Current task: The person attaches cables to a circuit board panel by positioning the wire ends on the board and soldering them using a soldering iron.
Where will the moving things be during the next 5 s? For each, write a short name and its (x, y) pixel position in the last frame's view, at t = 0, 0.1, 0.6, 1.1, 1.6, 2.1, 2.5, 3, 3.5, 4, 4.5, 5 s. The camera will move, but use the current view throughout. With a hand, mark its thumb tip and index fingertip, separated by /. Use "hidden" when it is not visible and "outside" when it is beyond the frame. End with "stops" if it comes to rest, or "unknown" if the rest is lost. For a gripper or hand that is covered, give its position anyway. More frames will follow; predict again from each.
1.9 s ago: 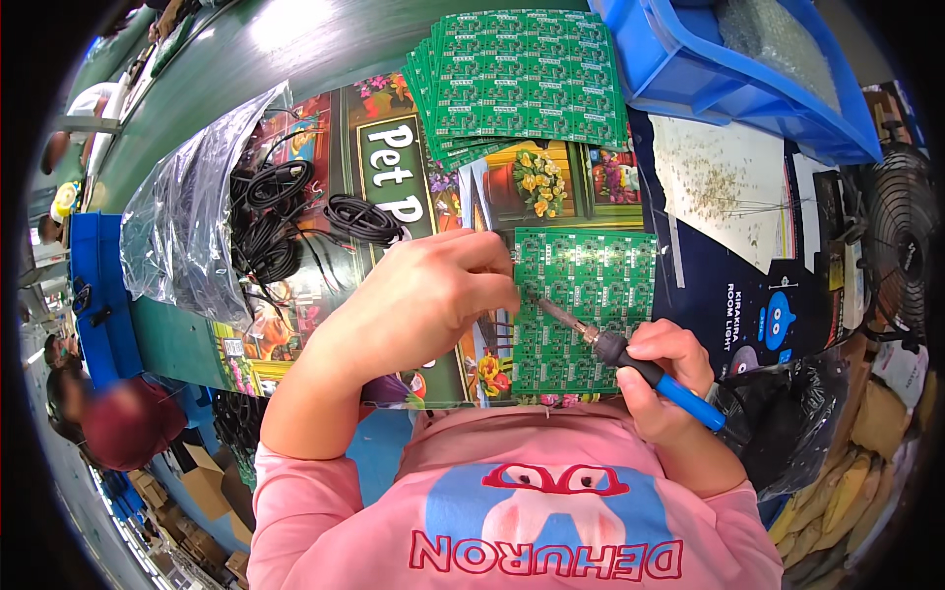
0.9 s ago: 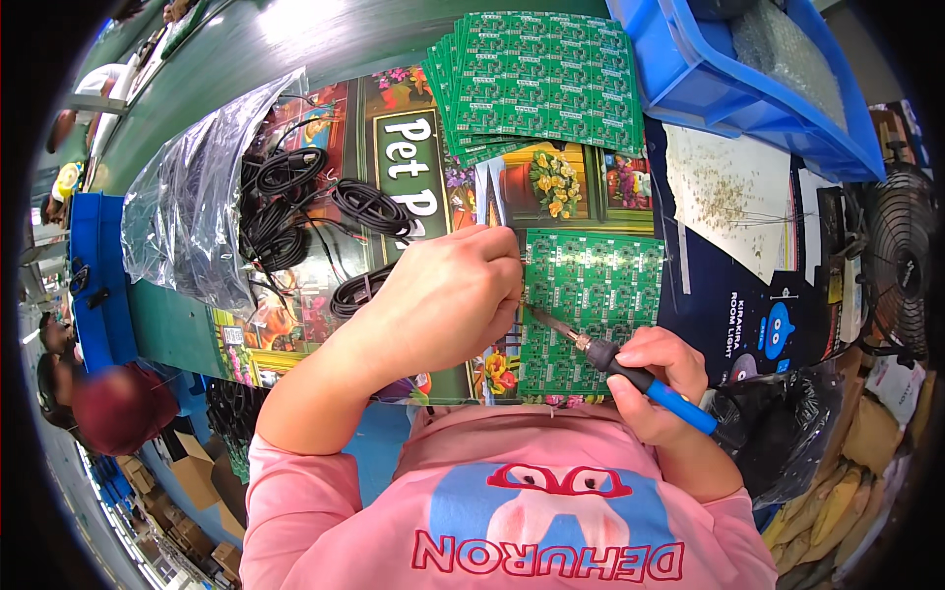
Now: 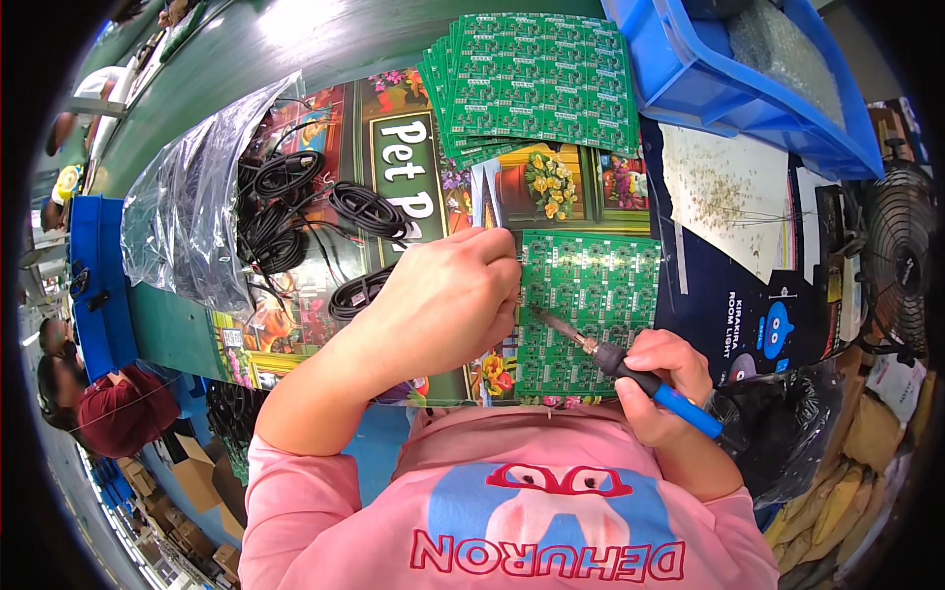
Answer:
blue-handled soldering iron: (625, 369) (624, 367) (646, 345) (641, 340) (652, 342) (605, 288) (578, 307) (610, 293) (619, 295) (636, 286) stops
coiled black cable: (357, 295) (358, 295) (367, 287) (379, 278) stops
coiled black cable: (272, 232) (272, 232) (272, 232) hidden hidden hidden hidden (352, 308) (351, 314) stops
right hand: (614, 378)/(632, 360) (612, 378)/(630, 360) (637, 359)/(655, 338) (631, 356)/(651, 336) (632, 373)/(653, 339) (551, 315)/(574, 293) (545, 341)/(544, 339) (574, 317)/(577, 316) (555, 333)/(580, 322) (560, 339)/(602, 309) (564, 333)/(601, 299) (561, 345)/(602, 305)

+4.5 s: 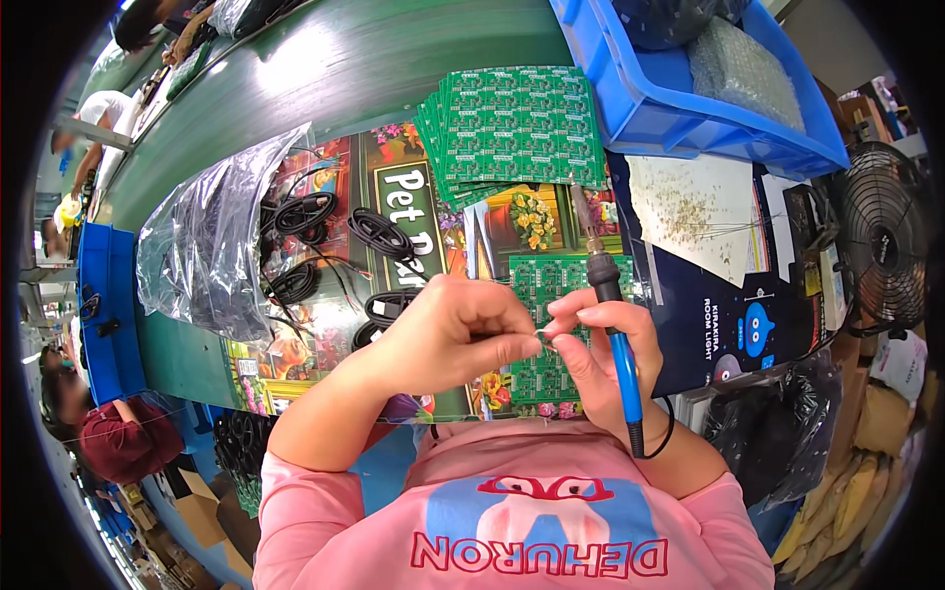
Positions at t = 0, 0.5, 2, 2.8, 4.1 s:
blue-handled soldering iron: (607, 295) (608, 298) (597, 310) (744, 305) (681, 315)
left hand: (528, 350)/(520, 348) (526, 338)/(517, 339) (522, 338)/(512, 337) (498, 362)/(498, 354) (265, 245)/(261, 249)
right hand: (551, 346)/(579, 312) (549, 356)/(580, 317) (553, 339)/(570, 318) (734, 304)/(746, 294) (668, 326)/(686, 301)

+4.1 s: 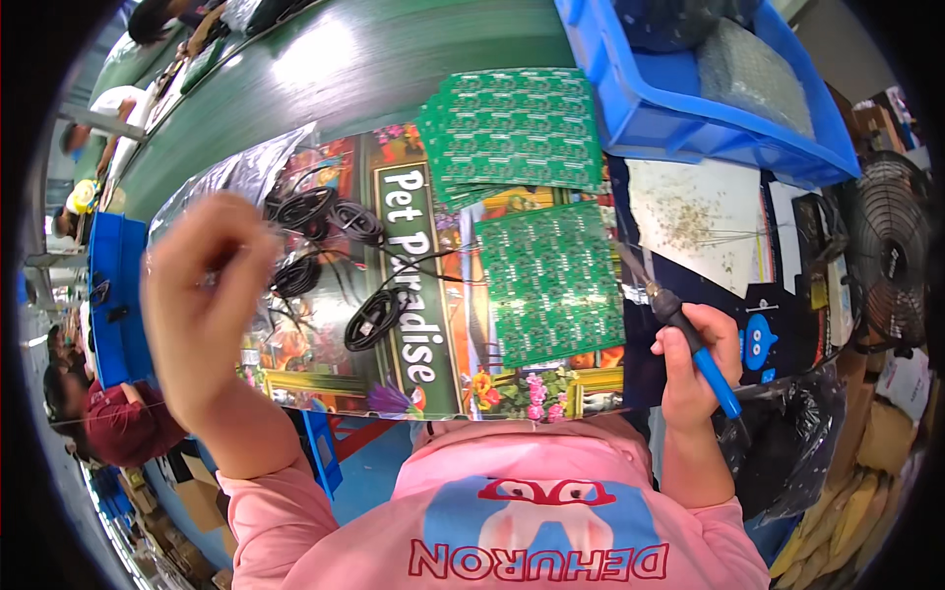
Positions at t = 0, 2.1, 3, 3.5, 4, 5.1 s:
blue-handled soldering iron: (678, 323) (591, 366) stops
left hand: (258, 244)/(254, 248) (473, 318)/(465, 316) (478, 320)/(472, 313) (475, 321)/(472, 311) (475, 320)/(472, 310) (478, 328)/(479, 322)
right hand: (664, 334)/(683, 309) (575, 375)/(591, 354) (571, 378)/(586, 357) (567, 379)/(580, 357) (574, 377)/(591, 358) (574, 380)/(590, 358)

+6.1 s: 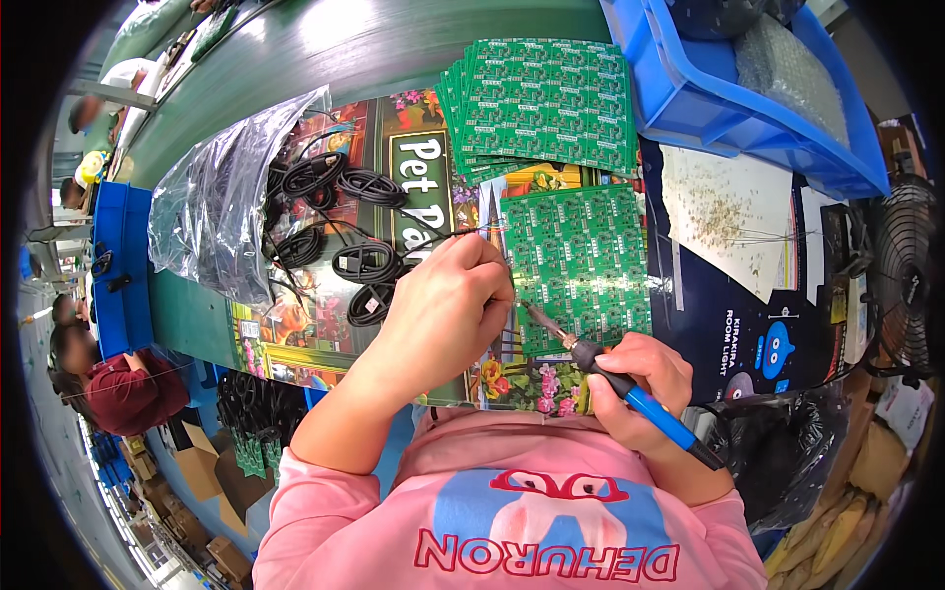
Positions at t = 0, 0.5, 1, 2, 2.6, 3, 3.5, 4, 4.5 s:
blue-handled soldering iron: (605, 372) (610, 367) (616, 362) (616, 373) (611, 370) (614, 372) (637, 359) (640, 334) (622, 327)
green circuit board panel: (577, 270) (577, 270) (577, 270) (577, 270) (577, 270) (577, 270) (581, 256) (585, 240) (576, 248)
coiled black cable: (369, 304) (364, 305) (367, 305) (381, 304) (377, 303) (377, 305) (372, 303) (385, 255) (385, 255)
left hand: (496, 305)/(497, 296) (491, 309)/(495, 295) (487, 319)/(501, 306) (505, 313)/(504, 306) (507, 314)/(506, 308) (507, 312)/(506, 306) (503, 297)/(504, 289) (391, 224)/(393, 212) (300, 206)/(299, 191)
right hand: (589, 375)/(606, 360) (595, 371)/(614, 356) (599, 367)/(622, 349) (602, 377)/(619, 362) (597, 376)/(613, 360) (601, 375)/(619, 361) (621, 364)/(640, 351) (629, 358)/(651, 335) (593, 347)/(599, 324)

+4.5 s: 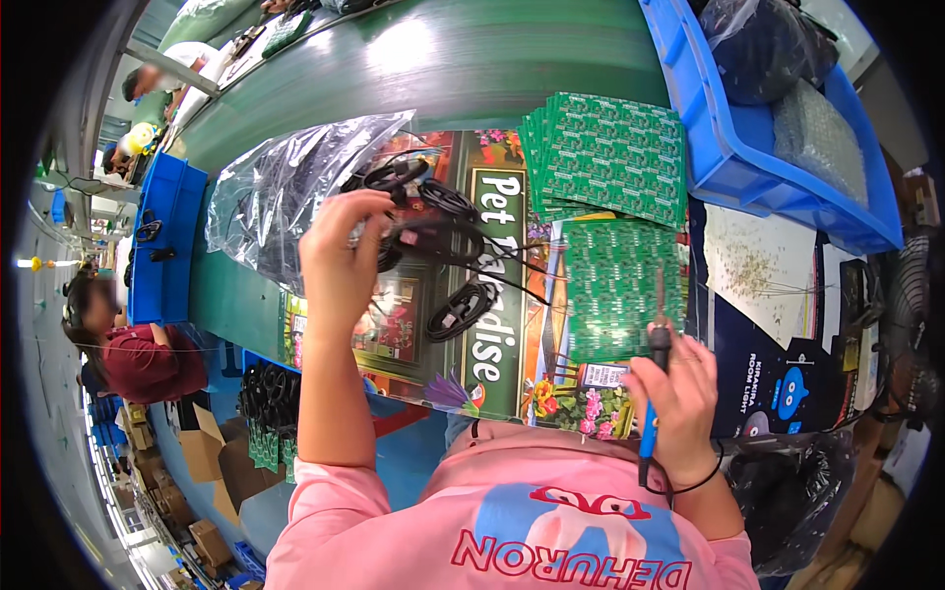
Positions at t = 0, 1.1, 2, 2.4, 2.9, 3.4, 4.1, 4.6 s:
blue-handled soldering iron: (659, 361) (639, 323) (661, 319) (653, 327) (661, 324) (658, 401) (631, 416) (636, 418)
coiled black cable: (381, 248) (455, 304) (453, 312) (451, 312) (450, 302) stops
left hand: (382, 217)/(383, 203) (570, 322)/(581, 312) (584, 322)/(573, 317) (581, 322)/(573, 317) (566, 316)/(559, 308) (550, 327)/(548, 322) stops
right hand: (630, 379)/(639, 357) (591, 334)/(613, 317) (606, 333)/(634, 318) (604, 341)/(624, 327) (613, 337)/(632, 319) (625, 409)/(659, 390) (609, 422)/(626, 403) (613, 422)/(628, 408)

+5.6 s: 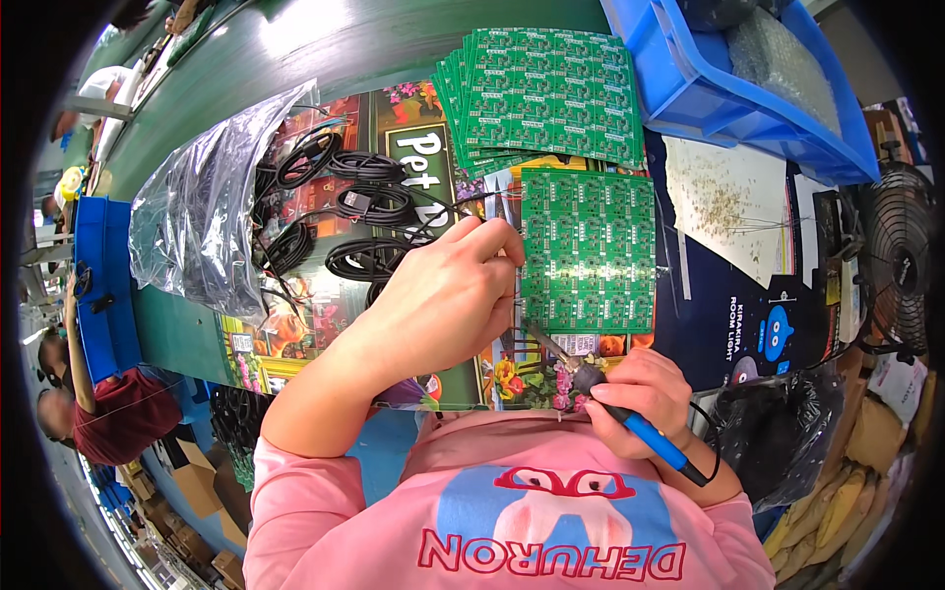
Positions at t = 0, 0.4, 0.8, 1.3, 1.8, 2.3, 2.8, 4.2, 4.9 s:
right hand: (584, 399)/(597, 388) (591, 394)/(608, 379) (593, 391)/(613, 374) (590, 391)/(608, 377) (584, 392)/(597, 382) unknown

